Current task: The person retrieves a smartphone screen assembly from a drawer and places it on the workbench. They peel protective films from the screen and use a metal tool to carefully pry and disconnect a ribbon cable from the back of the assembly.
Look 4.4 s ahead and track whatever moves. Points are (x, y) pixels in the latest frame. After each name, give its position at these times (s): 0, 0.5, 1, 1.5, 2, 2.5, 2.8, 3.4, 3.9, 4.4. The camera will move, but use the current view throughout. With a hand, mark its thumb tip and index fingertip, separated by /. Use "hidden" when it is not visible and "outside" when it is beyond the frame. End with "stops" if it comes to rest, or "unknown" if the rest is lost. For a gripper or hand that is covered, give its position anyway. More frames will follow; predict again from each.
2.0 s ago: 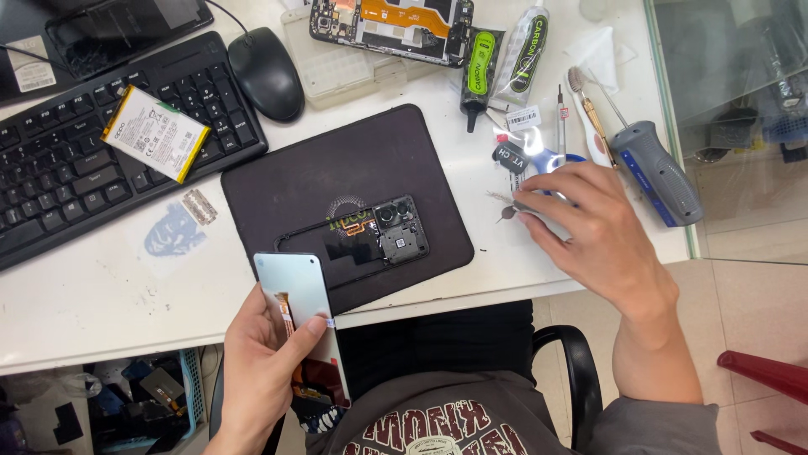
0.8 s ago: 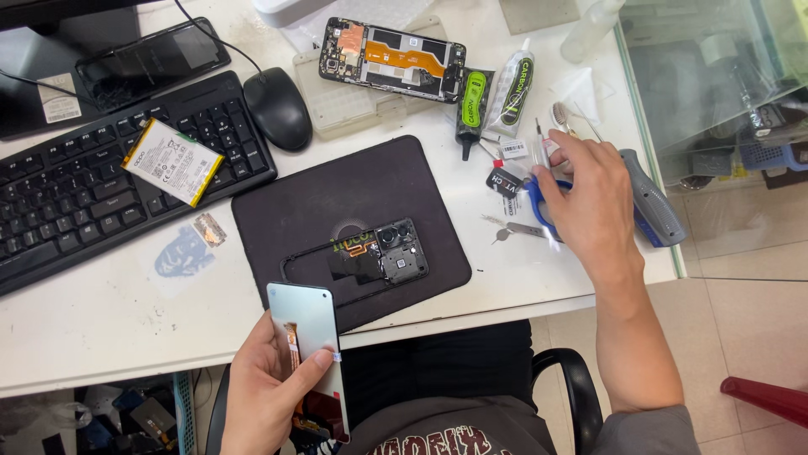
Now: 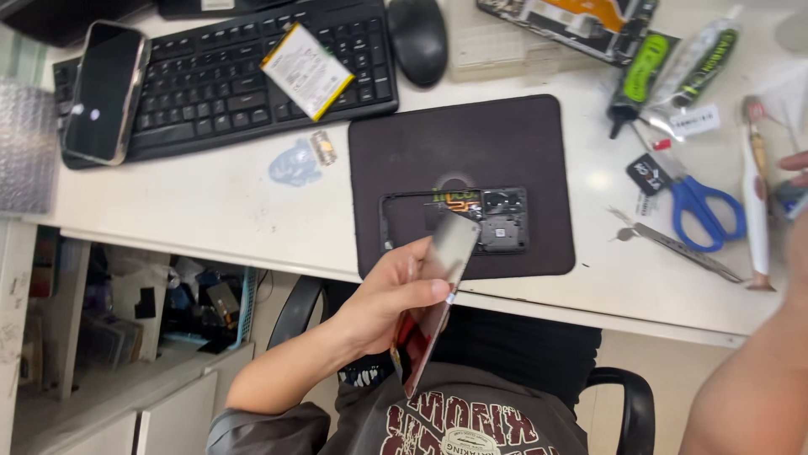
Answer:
silver metal scalpel tool: (695, 247) (658, 337) (594, 305) (582, 319) (579, 327) (579, 339) (577, 341) stops
red protective film: (412, 344) (422, 351) (428, 362) (434, 353) stops
left hand: (444, 287)/(458, 259) (447, 293)/(454, 252) (451, 309)/(451, 254) (449, 304)/(445, 253) (446, 303)/(442, 257) (446, 300)/(440, 256) (445, 299)/(439, 255) (443, 297)/(434, 255) (445, 297)/(438, 255) (447, 300)/(440, 257)
right hand: (730, 134)/(745, 118) (634, 340)/(609, 316) (546, 313)/(552, 291) (527, 320)/(533, 309) (518, 323)/(528, 303) (514, 325)/(527, 307) (515, 329)/(526, 312) (511, 337)/(519, 314) stops

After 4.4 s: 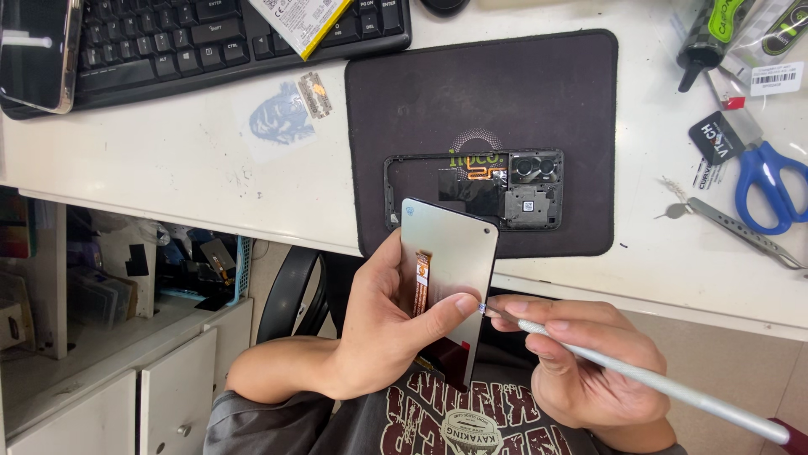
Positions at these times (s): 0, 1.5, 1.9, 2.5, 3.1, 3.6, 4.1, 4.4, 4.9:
silver metal scalpel tool: (626, 370) (629, 361) (627, 369) (624, 362) (673, 369) (570, 366) (569, 366) (565, 360) (577, 362)
left hand: (464, 295)/(457, 241) (465, 298)/(459, 243) (463, 297)/(456, 245) (464, 300)/(454, 245) (460, 300)/(440, 255) (461, 293)/(433, 265) stops
right hand: (533, 336)/(549, 314) (547, 338)/(562, 313) (545, 340)/(560, 315) (543, 339)/(553, 314) (593, 332)/(586, 312) (493, 304)/(499, 286) (487, 299)/(493, 282) (485, 296)/(496, 281) (491, 296)/(500, 280)

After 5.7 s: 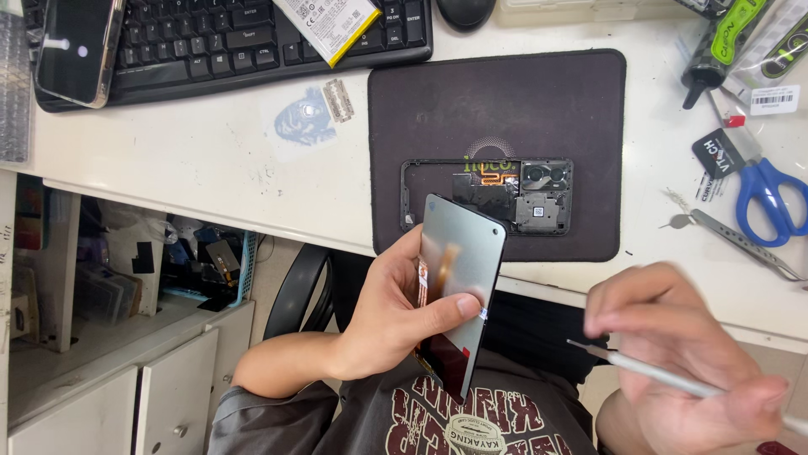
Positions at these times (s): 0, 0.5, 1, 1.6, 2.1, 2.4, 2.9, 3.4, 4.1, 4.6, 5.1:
smartphone screen assembly with ribbon cable: (454, 291) (456, 291) (453, 284) (451, 284) (449, 284) (451, 285) (450, 283) (450, 284) (449, 289) (407, 303) (430, 308)
silver metal scalpel tool: (688, 384) (636, 377) (627, 365) (630, 356) (625, 355) (625, 358) (628, 348) (629, 345) (729, 375) (742, 275) (714, 148)
left hand: (471, 298)/(470, 246) (472, 302)/(470, 241) (471, 304)/(459, 253) (474, 307)/(454, 256) (475, 303)/(453, 257) (474, 304)/(453, 258) (475, 304)/(455, 256) (476, 304)/(457, 253) (460, 327)/(479, 228) (349, 308)/(468, 268) (409, 310)/(515, 255)
right hand: (770, 373)/(601, 327) (548, 338)/(551, 319) (543, 334)/(545, 323) (540, 323)/(544, 321) (535, 319)/(539, 323) (535, 322)/(536, 325) (537, 321)/(538, 322) (541, 321)/(539, 321) (665, 306)/(652, 311) (721, 164)/(730, 166) (743, 103)/(743, 84)

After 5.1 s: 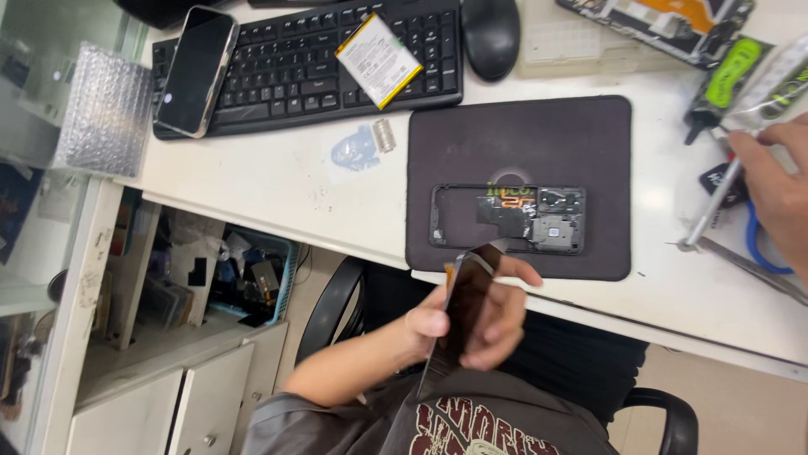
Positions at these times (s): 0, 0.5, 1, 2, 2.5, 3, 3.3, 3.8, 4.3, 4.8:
smartphone screen assembly with ribbon cable: (460, 316) (323, 73) (310, 60) (580, 289) (633, 353) (612, 327) (553, 207) (545, 215) (541, 231) (540, 229)
silver metal scalpel tool: (717, 196) (739, 177) (760, 194) stops
red protective film: hidden (308, 152) hidden hidden hidden hidden (552, 280) (535, 280) (532, 306) (538, 305)
left hand: (442, 314)/(537, 276) (360, 92)/(308, 23) (344, 89)/outside (578, 350)/(607, 196) (510, 353)/(582, 251) (519, 360)/(597, 316) (471, 207)/(599, 234) (471, 208)/(568, 212) (470, 259)/(578, 237) (474, 252)/(558, 247)
right hand: (752, 161)/(750, 144) (792, 146)/(786, 126) (659, 211)/(657, 184) (601, 343)/(617, 224) (654, 419)/(642, 316) (683, 388)/(591, 301) (641, 254)/(653, 158) (575, 252)/(595, 249) (565, 252)/(576, 250) (563, 255)/(572, 250)

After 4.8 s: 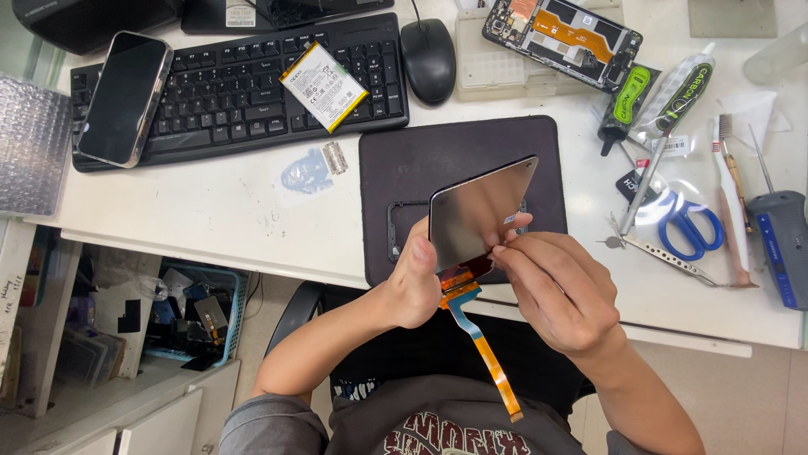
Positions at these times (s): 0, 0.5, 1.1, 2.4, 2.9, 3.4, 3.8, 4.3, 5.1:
smartphone screen assembly with ribbon cable: (476, 225) (461, 218) (465, 221) (445, 220) (451, 227) (435, 228) (463, 241) (470, 277) (473, 266)
red protective film: (466, 269) (466, 268) (473, 266) (454, 283) (465, 312) (631, 292) (608, 305) stops
left hand: (419, 248)/(495, 242) (403, 229)/(492, 228) (415, 234)/(494, 229) (380, 233)/(495, 213) (385, 243)/(495, 224) (363, 257)/(483, 229) (379, 284)/(497, 222) (389, 310)/(484, 221) (389, 304)/(488, 226)
right hand: (500, 249)/(505, 241) (491, 250)/(500, 235) (494, 248)/(506, 238) (495, 303)/(504, 293) (507, 315)/(523, 303) (667, 297)/(674, 279) (535, 358)/(529, 315) (487, 336)/(478, 321) (486, 346)/(473, 317)

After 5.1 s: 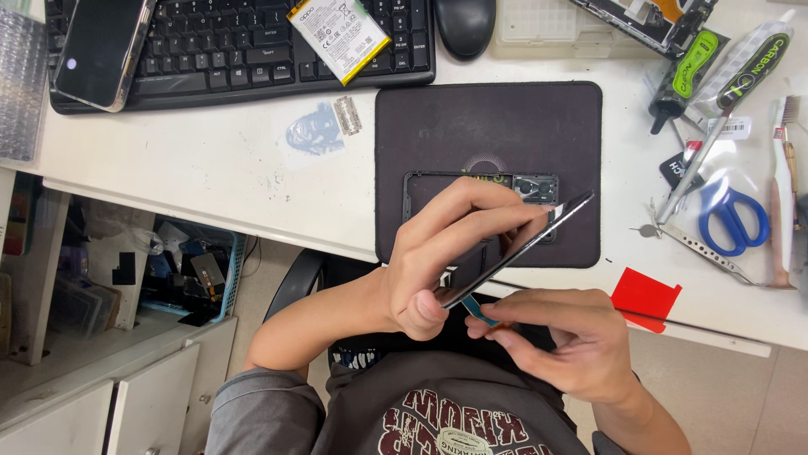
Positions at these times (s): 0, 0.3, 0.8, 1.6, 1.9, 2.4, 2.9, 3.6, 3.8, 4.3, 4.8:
smartphone screen assembly with ribbon cable: (511, 257) (512, 256) (510, 256) (497, 228) (494, 211) (492, 207) stops
left hand: (415, 298)/(524, 208) (418, 298)/(527, 210) (419, 302)/(527, 208) (407, 277)/(528, 208) (420, 256)/(523, 198) (422, 251)/(513, 181) (416, 245)/(509, 173) (424, 250)/(512, 174) stops
right hand: (500, 333)/(488, 303) (493, 330)/(487, 308) (489, 326)/(491, 307) (491, 334)/(484, 313) (482, 335)/(474, 312) (482, 335)/(484, 316) (473, 336)/(476, 317) (482, 335)/(480, 320) (482, 336)/(480, 320) (483, 331)/(479, 318) (485, 330)/(485, 317)

